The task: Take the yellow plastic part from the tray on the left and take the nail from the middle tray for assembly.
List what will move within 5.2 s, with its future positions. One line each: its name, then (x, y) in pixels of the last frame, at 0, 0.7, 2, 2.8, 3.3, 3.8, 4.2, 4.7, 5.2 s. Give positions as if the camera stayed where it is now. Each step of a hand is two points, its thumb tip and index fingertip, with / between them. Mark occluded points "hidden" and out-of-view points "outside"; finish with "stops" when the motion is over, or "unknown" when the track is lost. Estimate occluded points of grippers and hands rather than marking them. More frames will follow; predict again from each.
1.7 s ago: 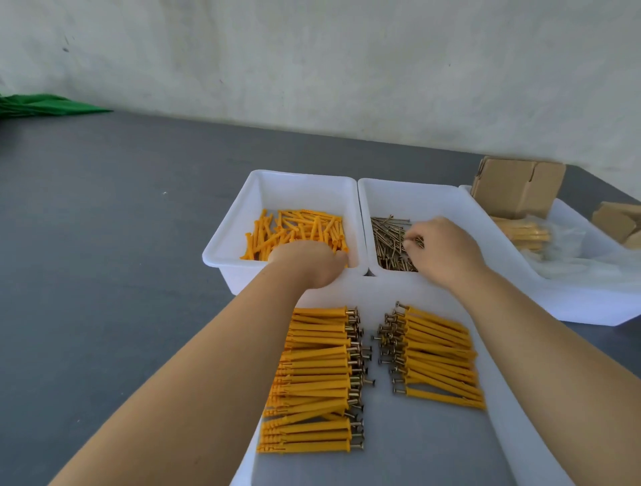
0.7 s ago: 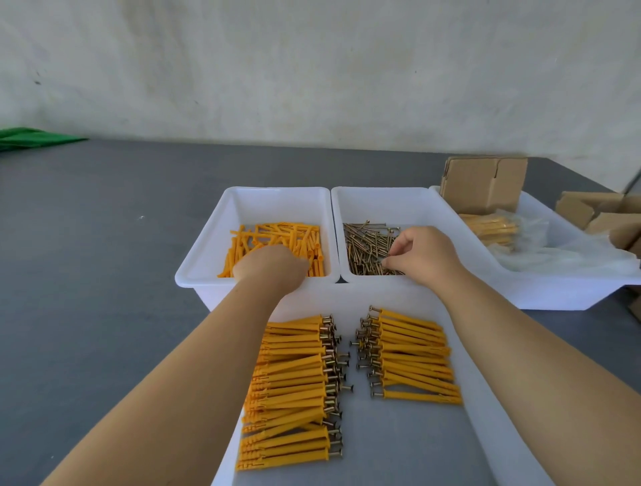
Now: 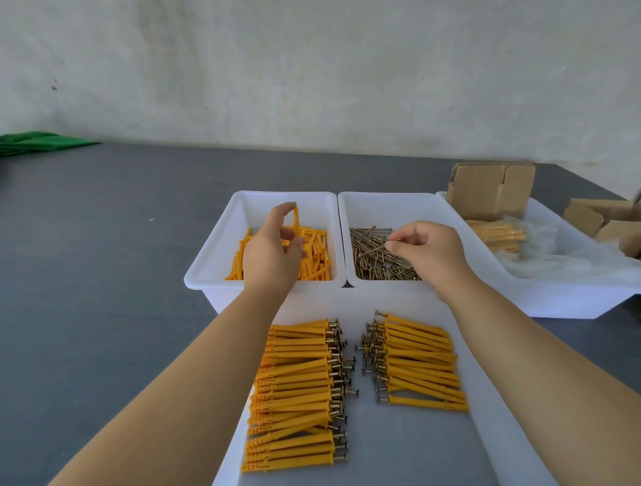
yellow plastic wall plug: (296, 222) (317, 239) (320, 242) (295, 343) hidden hidden hidden hidden hidden
yellow plastic wall plug: hidden hidden hidden hidden hidden hidden (315, 232) (342, 242) (385, 310)
left hand: (294, 236)/(290, 202) (311, 230)/(292, 221) (327, 239)/(326, 238) (314, 244)/(312, 251) (325, 268)/(316, 291) (340, 257)/(324, 236) (333, 251)/(332, 237) (348, 241)/(350, 240) (390, 259)/(403, 273)
right hand: (386, 243)/(389, 239) (355, 247)/(344, 243) (354, 239)/(348, 226) (305, 336)/(317, 331) (388, 275)/(388, 282) (391, 275)/(388, 281) (397, 273)/(404, 285) (386, 238)/(375, 230) (399, 216)/(398, 181)

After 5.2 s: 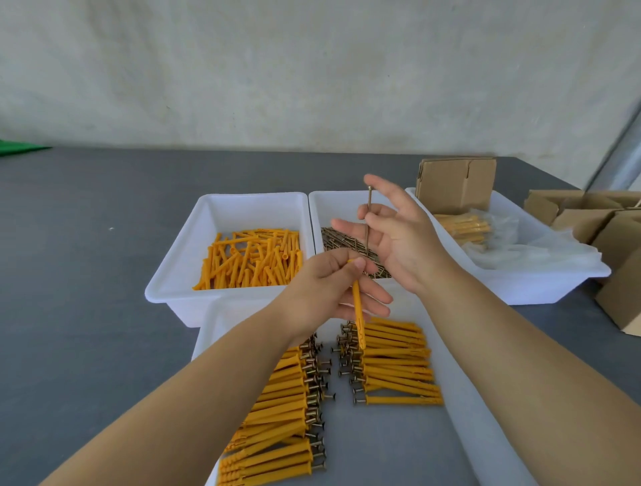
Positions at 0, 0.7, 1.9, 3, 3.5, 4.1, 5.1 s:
yellow plastic wall plug: (359, 311) (367, 330) (409, 417) stops
metal nail: (369, 220) (367, 275) (364, 408) stops
yellow plastic wall plug: hidden hidden hidden (278, 233) (283, 233) (307, 254) (414, 394)
left hand: (360, 259)/(374, 273) (380, 283)/(377, 287) (309, 247)/(305, 245) (280, 249)/(272, 200) (285, 230)/(283, 209) (318, 246)/(321, 237) (393, 383)/(389, 375)
right hand: (368, 215)/(365, 179) (370, 206)/(352, 219) (382, 266)/(383, 276) (346, 267)/(349, 271) (345, 273)/(344, 277) (344, 238)/(333, 230) (400, 205)/(403, 194)

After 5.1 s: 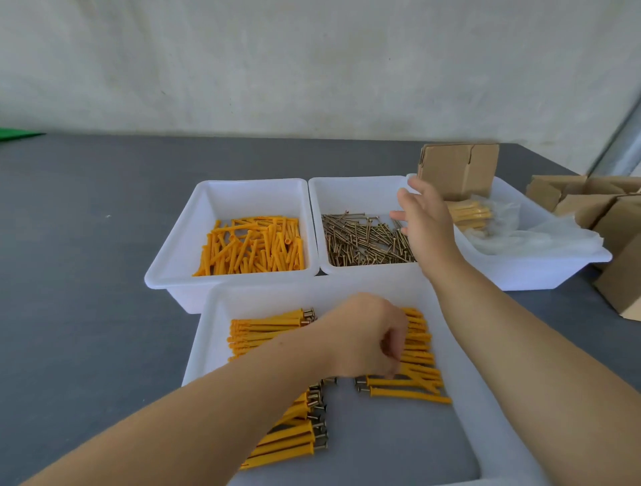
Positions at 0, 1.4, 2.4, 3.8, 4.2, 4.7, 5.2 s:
yellow plastic wall plug: (415, 377) (412, 394) (412, 394) hidden hidden hidden hidden
yellow plastic wall plug: hidden hidden (317, 244) (416, 374) hidden hidden hidden
left hand: (394, 366)/(390, 358) (282, 254)/(277, 263) (304, 213)/(311, 196) (402, 360)/(405, 353) (405, 355)/(390, 344) (284, 254)/(274, 275) (275, 249)/(281, 238)
right hand: (402, 190)/(405, 178) (360, 259)/(361, 264) (391, 182)/(390, 154) (391, 199)/(374, 209) (375, 231)/(377, 242) (358, 258)/(361, 261) (362, 259)/(375, 279)

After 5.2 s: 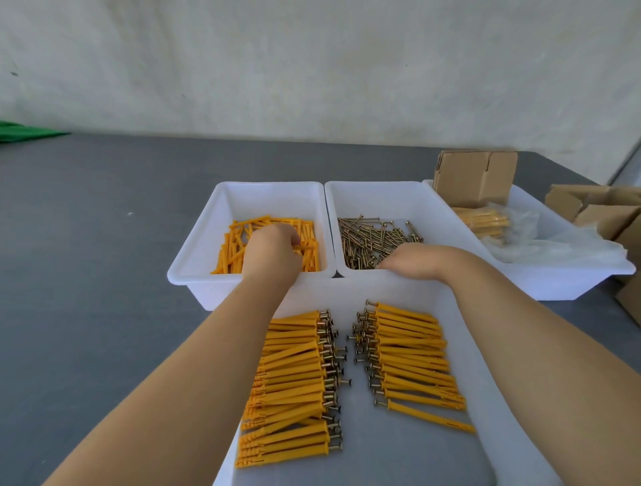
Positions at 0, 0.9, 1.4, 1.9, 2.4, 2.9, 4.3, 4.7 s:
yellow plastic wall plug: hidden (307, 229) (335, 279) (356, 280) hidden hidden hidden hidden
metal nail: hidden (390, 229) (386, 218) (372, 235) hidden hidden hidden hidden
yellow plastic wall plug: hidden hidden hidden hidden hidden hidden (285, 218) (303, 220)
left hand: (292, 251)/(298, 239) (313, 228)/(322, 220) (365, 247)/(366, 238) (373, 243)/(377, 223) (410, 371)/(408, 369) (422, 394)/(428, 388) (288, 236)/(292, 224) (294, 210)/(289, 200)
right hand: (377, 263)/(390, 283) (394, 208)/(383, 189) (397, 195)/(398, 184) (405, 181)/(386, 202) (417, 200)/(403, 211) (398, 212)/(388, 223) (366, 261)/(369, 271) (391, 209)/(379, 193)

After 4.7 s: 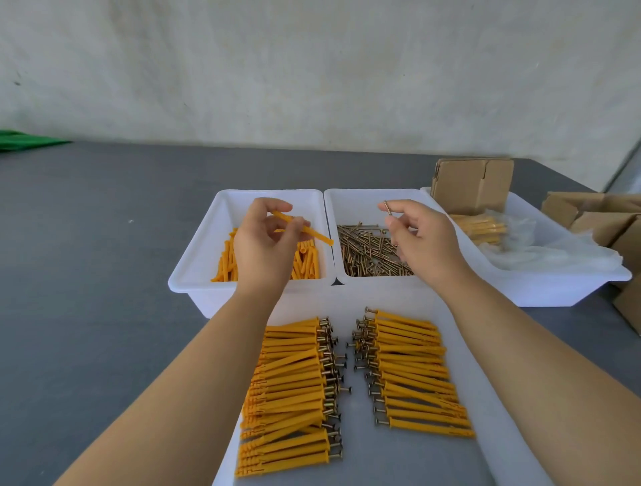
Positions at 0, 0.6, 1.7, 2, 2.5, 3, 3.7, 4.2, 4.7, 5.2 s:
yellow plastic wall plug: (302, 228) (338, 250) (368, 271) (366, 288) (425, 368) hidden hidden hidden hidden hidden
metal nail: (390, 211) (351, 238) (370, 240) (376, 241) hidden hidden hidden hidden hidden hidden
yellow plastic wall plug: hidden hidden hidden hidden hidden hidden hidden hidden (302, 231) (327, 244)
metal nail: hidden hidden hidden hidden hidden hidden hidden hidden (376, 246) (380, 221)
left hand: (294, 219)/(289, 209) (318, 229)/(323, 221) (372, 277)/(367, 250) (373, 267)/(375, 239) (412, 357)/(415, 349) (408, 301)/(394, 300) (295, 265)/(289, 282) (305, 257)/(301, 250) (302, 231)/(311, 231) (338, 237)/(340, 240)
right hand: (389, 217)/(378, 201) (361, 236)/(349, 231) (379, 220)/(352, 198) (370, 200)/(353, 169) (426, 196)/(419, 181) (395, 241)/(389, 238) (380, 270)/(396, 285) (382, 245)/(382, 252) (378, 237)/(368, 235) (380, 200)/(364, 222)

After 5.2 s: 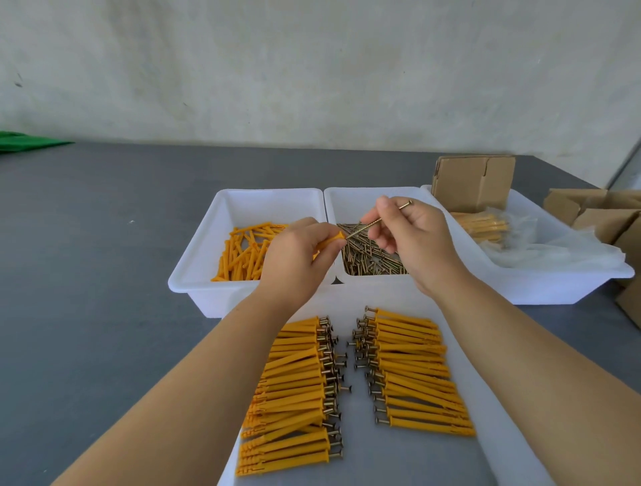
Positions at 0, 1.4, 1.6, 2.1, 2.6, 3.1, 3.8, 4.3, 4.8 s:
yellow plastic wall plug: (327, 243) (428, 386) hidden hidden hidden hidden hidden hidden hidden
yellow plastic wall plug: hidden hidden hidden hidden hidden hidden (317, 249) (310, 234) (317, 241)
left hand: (338, 236)/(339, 238) (414, 364)/(407, 363) (415, 381)/(400, 376) (425, 387)/(398, 379) (302, 262)/(293, 273) (309, 263)/(296, 277) (306, 247)/(311, 239) (315, 232)/(317, 214) (330, 234)/(329, 228)
right hand: (379, 198)/(363, 221) (419, 197)/(406, 200) (409, 204)/(400, 203) (398, 215)/(392, 211) (367, 265)/(380, 263) (377, 267)/(393, 283) (373, 265)/(381, 265) (377, 266)/(392, 279) (378, 268)/(387, 282)

